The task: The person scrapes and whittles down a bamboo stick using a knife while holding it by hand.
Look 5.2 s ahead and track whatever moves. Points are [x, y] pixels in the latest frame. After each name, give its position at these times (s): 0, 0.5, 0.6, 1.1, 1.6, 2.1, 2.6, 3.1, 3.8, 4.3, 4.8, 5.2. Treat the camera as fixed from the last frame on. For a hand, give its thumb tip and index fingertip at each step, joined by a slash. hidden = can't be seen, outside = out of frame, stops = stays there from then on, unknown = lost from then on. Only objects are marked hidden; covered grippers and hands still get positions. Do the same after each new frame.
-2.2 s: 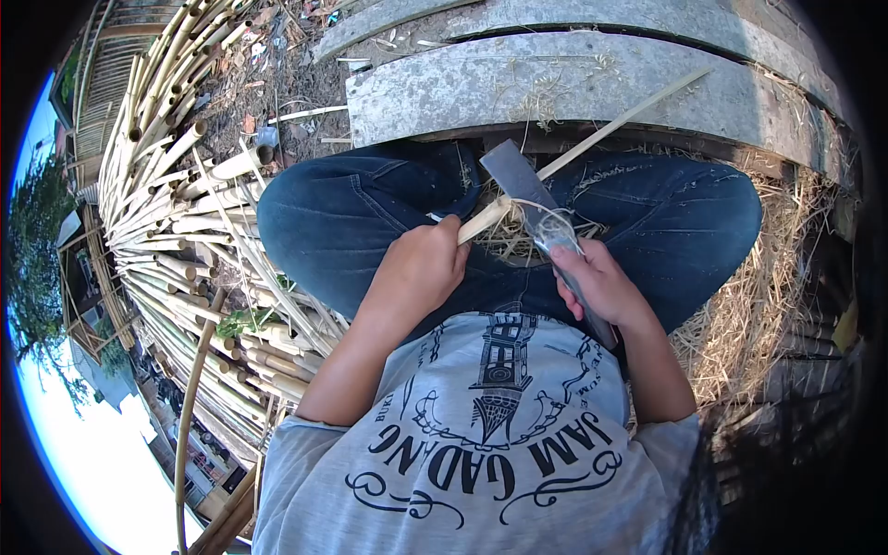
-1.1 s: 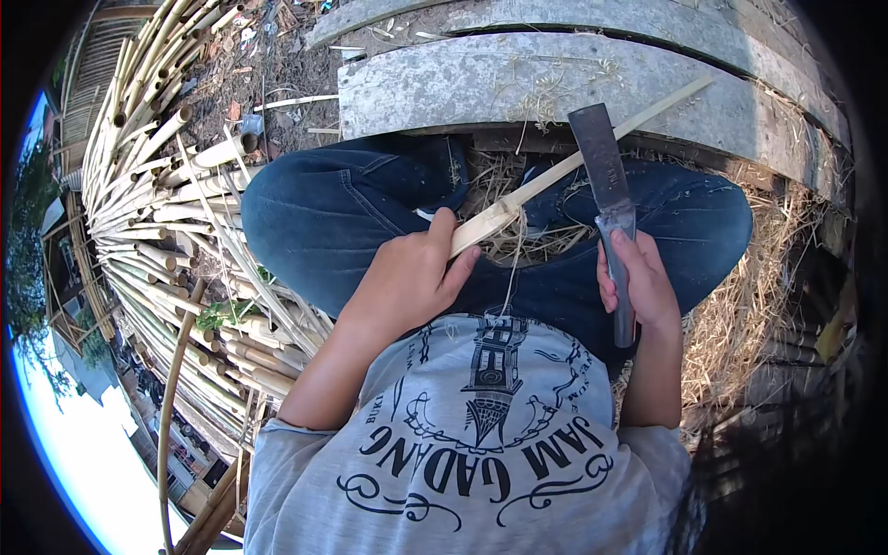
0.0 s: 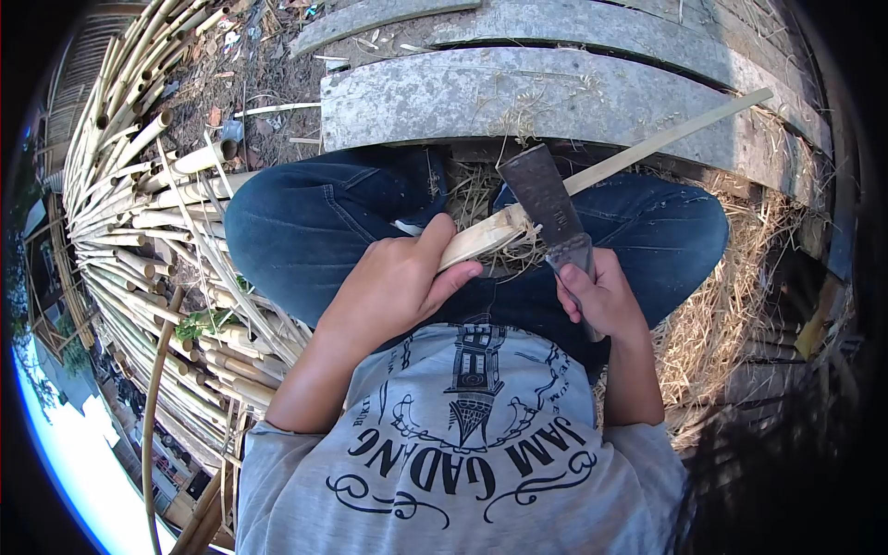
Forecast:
thin bamboo stick: [586, 179] [590, 179] [600, 177] [602, 177] [576, 146] [537, 97] [605, 153] [613, 173] [633, 194] [626, 227] [579, 184] [528, 182]
broad steel knife with metal handle: [563, 237] [614, 217] [642, 218] [634, 211] [638, 247] [798, 285] [591, 217] [588, 244] [601, 252] [691, 201] [582, 267] [549, 251]
left hand: [471, 269]/[440, 247] [490, 282]/[447, 246] [509, 287]/[461, 246] [516, 287]/[466, 252] [515, 266]/[467, 250] [468, 236]/[412, 219] [509, 286]/[487, 255] [509, 303]/[488, 280] [520, 340]/[500, 321] [509, 363]/[491, 347] [491, 354]/[469, 340] [454, 349]/[435, 333]
right hand: [556, 265]/[563, 288] [544, 267]/[561, 268] [557, 248]/[578, 234] [558, 231]/[566, 218] [566, 229]/[571, 231] [769, 251]/[791, 247] [583, 256]/[600, 222] [600, 255]/[618, 251] [632, 253]/[648, 255] [695, 217]/[704, 227] [606, 282]/[621, 277] [574, 261]/[584, 254]

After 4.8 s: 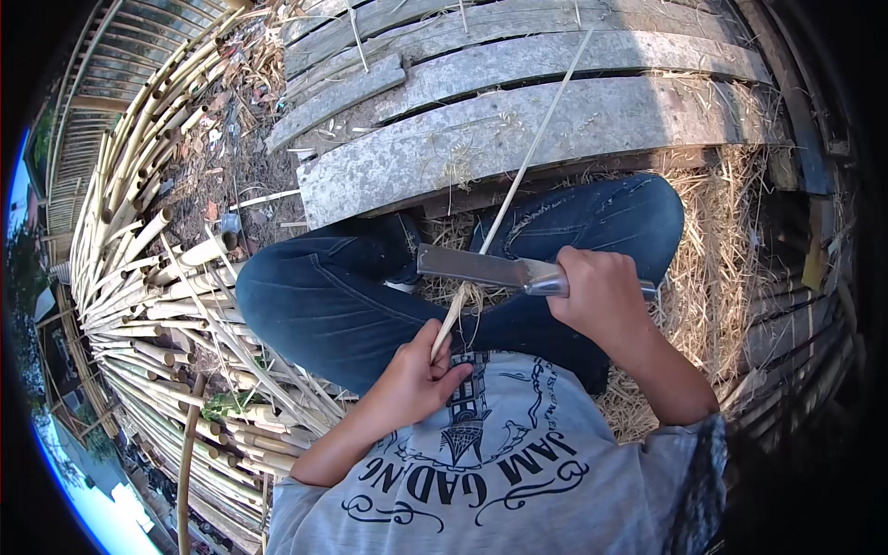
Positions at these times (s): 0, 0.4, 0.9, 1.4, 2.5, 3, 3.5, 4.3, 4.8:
thin bamboo stick: [505, 207] [470, 218] [466, 220] [460, 223] [461, 212] [462, 198] [452, 205] [468, 210] [464, 211]
broad steel knife with metal handle: [530, 276] [506, 272] [501, 260] [573, 161] [514, 190] [494, 223] [517, 182] [542, 158] [520, 198]
left hand: [468, 369]/[442, 357] [439, 374]/[418, 361] [434, 380]/[411, 362] [429, 384]/[403, 362] [430, 377]/[404, 354] stops
right hand: [556, 283]/[568, 274] [530, 275]/[538, 267] [526, 265]/[535, 251] [578, 185]/[591, 181] [534, 203]/[543, 191] [526, 229]/[532, 214] [540, 203]/[548, 184] [560, 173]/[570, 160] [550, 207]/[556, 186]

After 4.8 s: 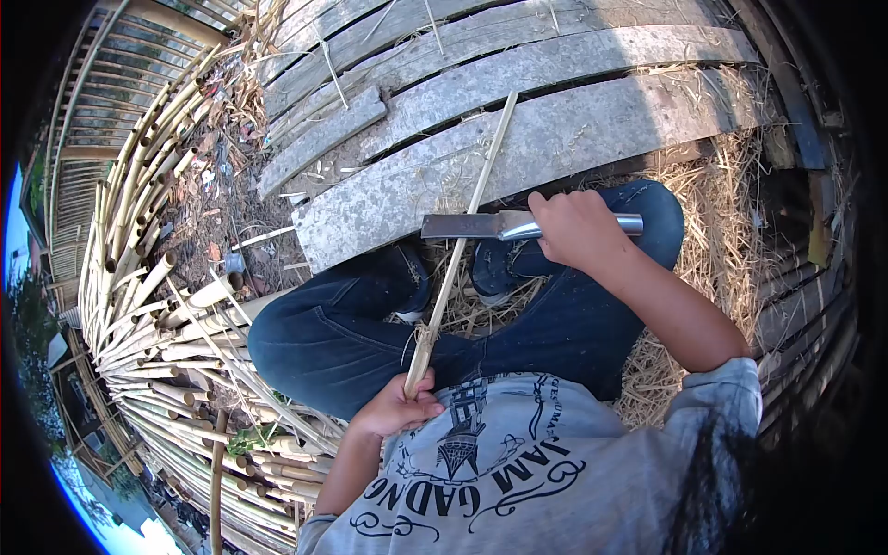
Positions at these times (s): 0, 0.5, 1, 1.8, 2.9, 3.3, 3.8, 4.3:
thin bamboo stick: [461, 244] [464, 244] [470, 246] [478, 252] [478, 245] [473, 255] [468, 265] [478, 257]
broad steel knife with metal handle: [515, 225] [525, 224] [538, 194] [565, 196] [596, 147] [646, 135] [493, 278] [502, 280]
left hand: [442, 410]/[417, 389] [439, 416]/[416, 396] [442, 418]/[417, 398] [443, 420]/[416, 401] [440, 426]/[412, 405] [445, 409]/[415, 397] [447, 393]/[428, 399] [438, 380]/[428, 387]
right hand: [547, 231]/[550, 209] [563, 236]/[561, 219] [574, 203]/[572, 193] [595, 191]/[592, 174] [620, 158]/[623, 141] [636, 174]/[641, 166] [515, 311]/[507, 266] [510, 300]/[541, 282]

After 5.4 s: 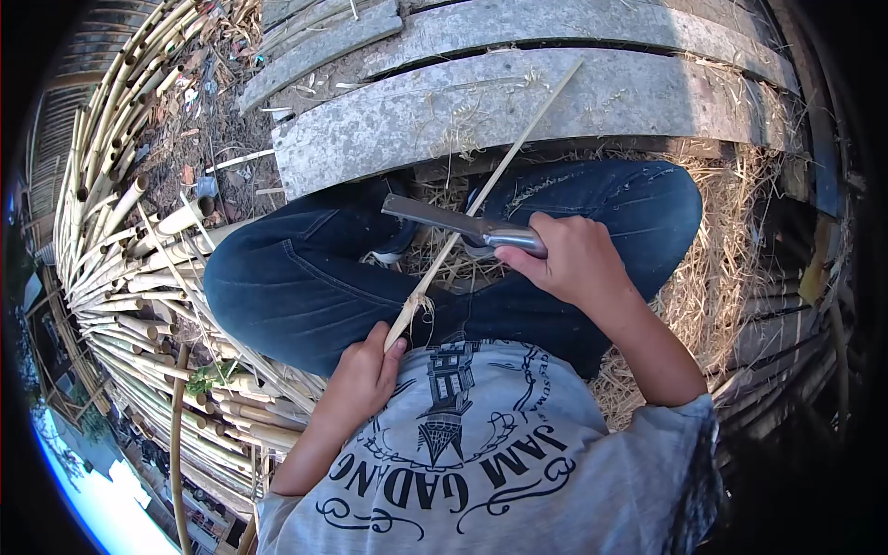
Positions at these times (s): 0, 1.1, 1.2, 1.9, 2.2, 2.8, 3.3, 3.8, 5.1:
broad steel knife with metal handle: [490, 233] [514, 201] [519, 192] [593, 157] [587, 169] [564, 166] [473, 285] [469, 283] [491, 297]
right hand: [498, 254]/[542, 244] [543, 202]/[537, 226] [545, 197]/[544, 223] [607, 169]/[586, 193] [606, 179]/[589, 205] [580, 178]/[568, 203] [493, 297]/[495, 309] [487, 295]/[498, 311] [509, 299]/[506, 327]

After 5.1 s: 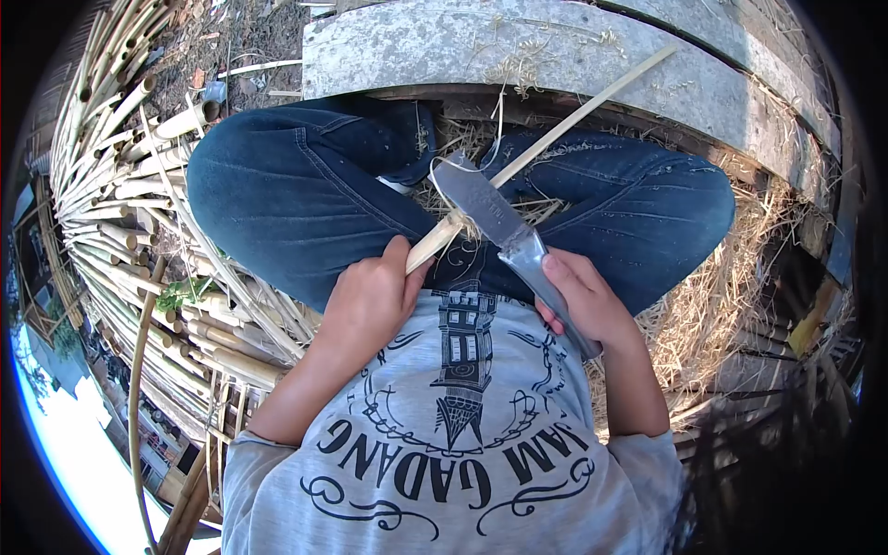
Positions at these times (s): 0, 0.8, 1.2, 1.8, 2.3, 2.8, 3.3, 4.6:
broad steel knife with metal handle: [519, 246] [517, 246] [537, 222] [545, 221] [534, 228] [529, 251] [549, 210] [816, 312]
left hand: [420, 261]/[399, 265] [424, 265]/[400, 268] [425, 269]/[401, 268] [419, 272]/[401, 267] [419, 271]/[403, 265] [419, 275]/[400, 267] [423, 277]/[401, 268] [431, 281]/[403, 275]
right hand: [541, 252]/[526, 284] [537, 252]/[522, 284] [555, 231]/[531, 259] [567, 229]/[542, 268] [553, 242]/[532, 270] [550, 254]/[529, 279] [528, 282]/[528, 246] [804, 292]/[808, 300]

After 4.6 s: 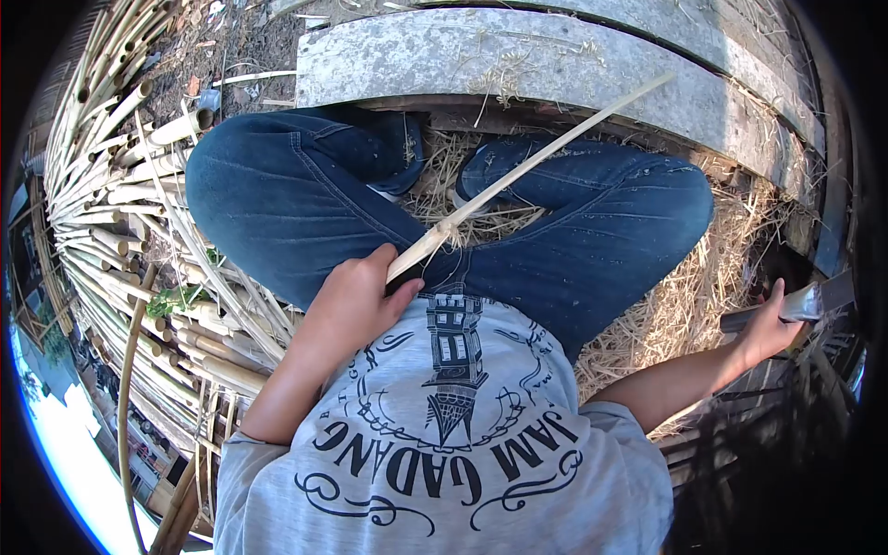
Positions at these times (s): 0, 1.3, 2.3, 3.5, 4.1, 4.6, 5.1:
broad steel knife with metal handle: [803, 304] [618, 164] [649, 168] [597, 169] [628, 150] [631, 157] [694, 139]
left hand: [417, 283]/[390, 278] [415, 264]/[400, 275] [413, 259]/[395, 270] [405, 265]/[388, 283] stops
right hand: [790, 285]/[795, 293] [592, 199]/[612, 210] [639, 182]/[652, 218] [592, 191]/[623, 217] [618, 171]/[645, 204] [626, 173]/[652, 205] [687, 147]/[697, 191]

